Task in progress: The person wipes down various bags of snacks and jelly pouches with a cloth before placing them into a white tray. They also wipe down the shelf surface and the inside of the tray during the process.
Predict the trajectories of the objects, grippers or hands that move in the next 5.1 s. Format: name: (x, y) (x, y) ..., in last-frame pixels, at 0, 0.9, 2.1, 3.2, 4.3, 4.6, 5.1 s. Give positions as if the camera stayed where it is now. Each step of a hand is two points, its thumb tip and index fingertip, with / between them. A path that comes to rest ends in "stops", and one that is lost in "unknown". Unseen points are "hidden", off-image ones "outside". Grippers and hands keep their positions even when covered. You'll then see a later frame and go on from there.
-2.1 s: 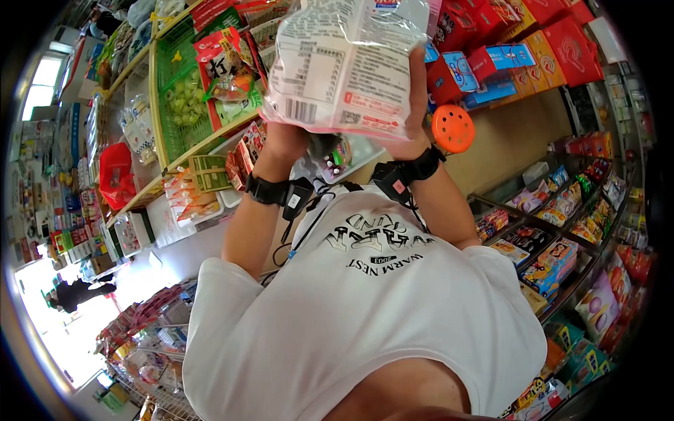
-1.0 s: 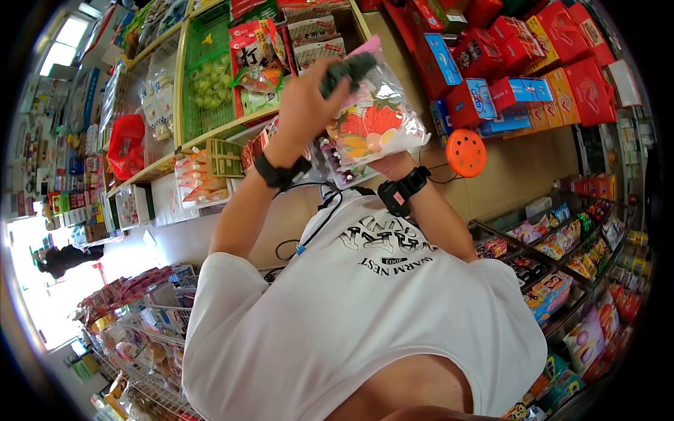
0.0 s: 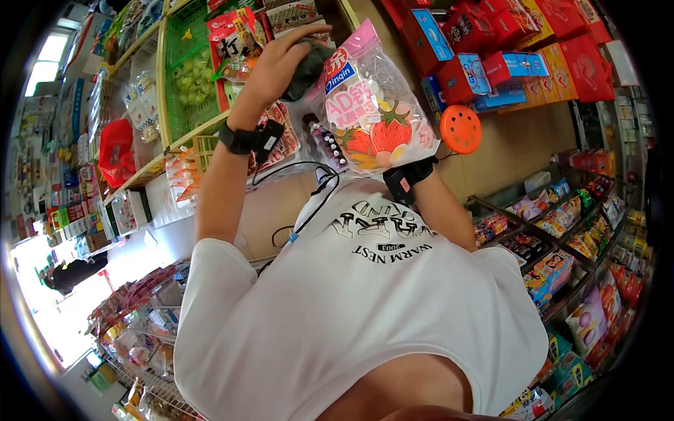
pink jelly bag: (374, 105) (383, 113) (347, 130) stops
dark green cloth: (305, 69) hidden (317, 177) (247, 167) (268, 81) (262, 74) (418, 105)
green-edged fruit jelly bag: (236, 69) (236, 69) (236, 69) (236, 68) (338, 17) (356, 80) (358, 77)
left hand: (318, 41)/(324, 24) (374, 100)/(363, 102) (318, 154)/(317, 156) (249, 162)/(250, 164) (240, 58)/(253, 65) (234, 55)/(247, 45) (400, 130)/(423, 103)
right hand: (403, 88)/(373, 86) (465, 143)/(459, 140) (366, 91)/(362, 95) (250, 75)/(248, 63) outside (378, 32)/(335, 38) (416, 68)/(381, 50)

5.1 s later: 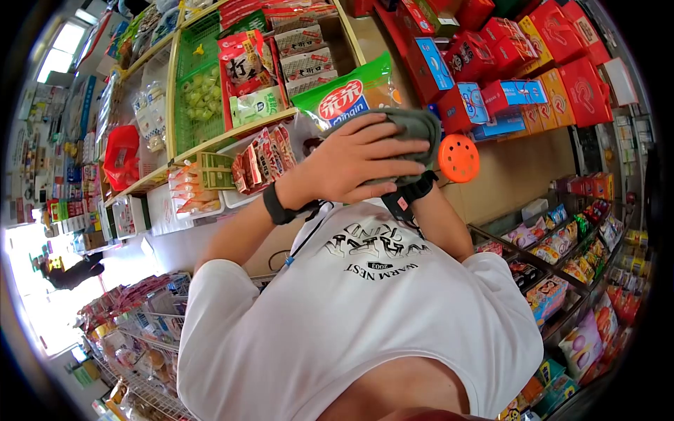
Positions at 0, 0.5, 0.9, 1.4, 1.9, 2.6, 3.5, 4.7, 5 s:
dark green cloth: (405, 139) (368, 111) (369, 130) (313, 129) (381, 105) (351, 131) hidden (325, 185) (291, 179)
green-edged fruit jelly bag: (353, 111) (374, 144) (385, 109) (346, 114) (413, 119) (457, 152) (371, 155) (360, 149) (360, 149)
left hand: (388, 162)/(410, 138) (365, 137)/(377, 109) (365, 182)/(386, 171) (299, 111)/(333, 112) (381, 137)/(395, 83) (351, 110)/(367, 113) (371, 160)/(365, 167) (327, 170)/(326, 171) (296, 182)/(292, 169)
right hand: (409, 102)/(377, 85) (398, 99)/(364, 91) (429, 92)/(378, 78) (372, 75)/(353, 69) (428, 108)/(393, 95) (480, 136)/(431, 116) (432, 174)/(432, 167) (320, 122)/(318, 120) (262, 100)/(255, 93)

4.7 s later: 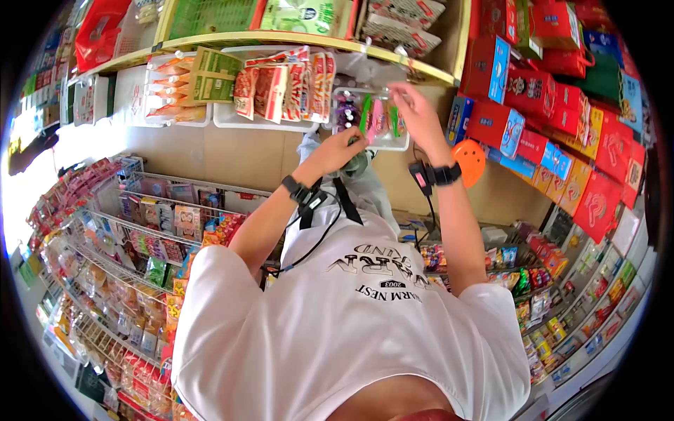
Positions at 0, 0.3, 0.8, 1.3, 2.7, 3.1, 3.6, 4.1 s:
dark green cloth: (356, 160) (324, 141) (275, 142) (247, 136) (535, 210) (560, 186) (515, 194) (476, 194)
light green jelly pouch: (299, 16) (293, 11) (310, 12) outside (542, 194) (541, 207) (538, 197) (494, 171)
left hand: (369, 147)/(362, 142) (330, 150)/(329, 127) (281, 148)/(281, 128) (262, 129)/(248, 112) (515, 226)/(555, 215) (553, 205)/(590, 181) (498, 208)/(541, 196) (495, 194)/(503, 173)
right hand: (395, 92)/(390, 84) (319, 8)/outside (312, 1)/outside outside (547, 232)/(546, 203) (546, 246)/(557, 210) (553, 241)/(548, 204) (540, 217)/(534, 188)

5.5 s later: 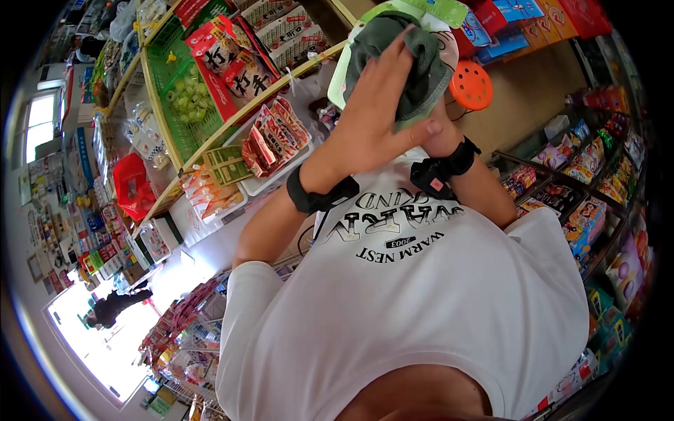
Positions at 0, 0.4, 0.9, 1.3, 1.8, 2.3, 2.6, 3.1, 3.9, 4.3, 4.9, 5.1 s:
pink jelly bag: (359, 110) (359, 110) (359, 110) (359, 110) (359, 110) (359, 110) (359, 110) (359, 110) (312, 200) (274, 246) (220, 274) (205, 279)
dark green cloth: (398, 68) (401, 50) (377, 97) (384, 107) (365, 140) (349, 167) (343, 155) (330, 182) (306, 235) (280, 274) (249, 302) (231, 310)
green-edged fruit jelly bag: hidden hidden hidden (373, 95) (373, 95) (373, 95) (373, 95) (373, 95) (323, 170) (276, 220) (217, 251) (200, 255)
light green jelly pouch: (392, 53) (409, 35) (383, 104) (394, 110) (390, 122) (390, 122) (390, 122) (390, 122) (359, 205) (313, 248) (248, 272) (231, 278)
white tray with purple pouches: (367, 119) (367, 119) (367, 119) (367, 119) (367, 119) (367, 119) (367, 119) (368, 119) (331, 191) (291, 234) (237, 262) (222, 267)
left hand: (435, 120)/(411, 44) (417, 62)/(406, 23) (388, 96)/(381, 91) (389, 108)/(388, 100) (376, 140)/(373, 136) (349, 161)/(345, 157) (345, 151)/(336, 143) (345, 147)/(337, 143) (303, 231)/(300, 223) (273, 271)/(270, 265) (239, 297)/(240, 292) (225, 302)/(224, 297)
right hand: (423, 57)/(391, 38) (412, 39)/(396, 24) (462, 98)/(449, 96) (466, 123)/(459, 118) (461, 118)/(455, 114) (415, 110)/(413, 112) (397, 92)/(398, 93) (387, 96)/(393, 94) (341, 159)/(348, 158) (290, 211)/(300, 204) (219, 241)/(232, 235) (202, 245)/(215, 239)

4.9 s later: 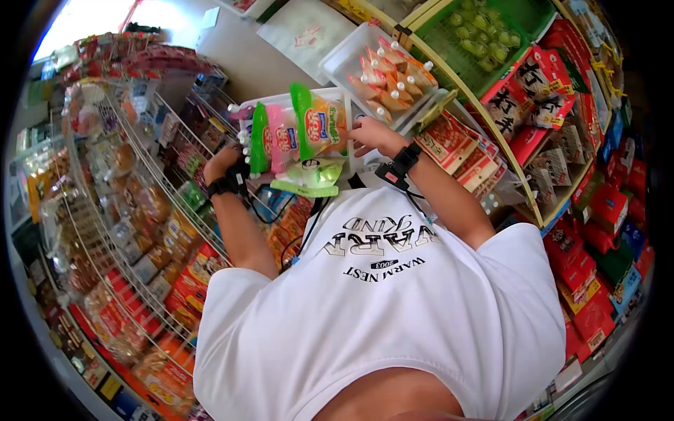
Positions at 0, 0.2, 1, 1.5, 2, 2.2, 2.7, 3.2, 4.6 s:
pink jelly bag: (281, 137) (259, 112) outside (444, 13) outside outside outside hidden hidden
dark green cloth: (241, 166) (214, 146) outside outside outside (279, 10) (300, 9) (326, 16) (276, 26)
green-edged fruit jelly bag: (319, 123) (297, 95) outside (475, 33) (471, 13) (471, 13) (471, 13) hidden hidden
light green jelly pouch: (307, 177) (284, 154) (352, 26) (439, 51) (434, 18) (434, 18) (434, 18) hidden hidden
white tray with purple pouches: (295, 137) (276, 116) outside (438, 19) (432, 21) stops
left hand: (242, 152)/(245, 145) (219, 134)/(224, 126) outside outside outside (280, 1)/outside (304, 22)/(306, 6) (321, 26)/(324, 16) (277, 36)/(280, 23)
right hand: (341, 129)/(347, 135) (321, 99)/(329, 110) (435, 14)/(434, 17) (487, 54)/(487, 57) (507, 98)/(488, 98) (432, 72)/(414, 82) (328, 31)/(342, 25) (330, 31)/(347, 27) unknown

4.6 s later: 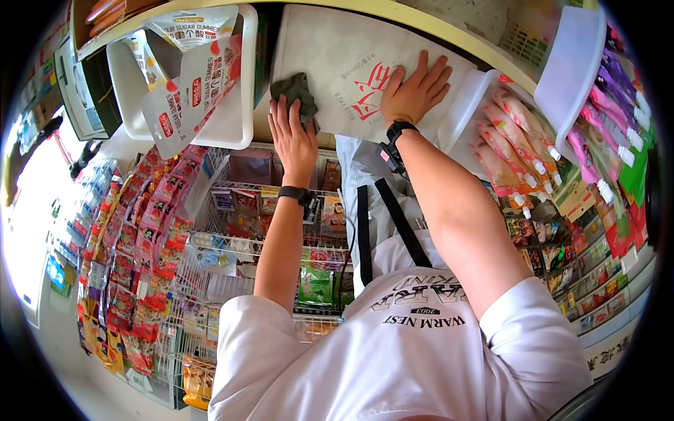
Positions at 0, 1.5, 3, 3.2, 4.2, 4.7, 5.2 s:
dark green cloth: (295, 97) (364, 41) (377, 51) (391, 52) (395, 46) (460, 70) (459, 66)
left hand: (313, 111)/(300, 90) (370, 50)/(355, 24) (381, 60)/(381, 32) (391, 62)/(398, 36) (394, 61)/(401, 34) (447, 92)/(461, 77) (450, 82)/(465, 65)

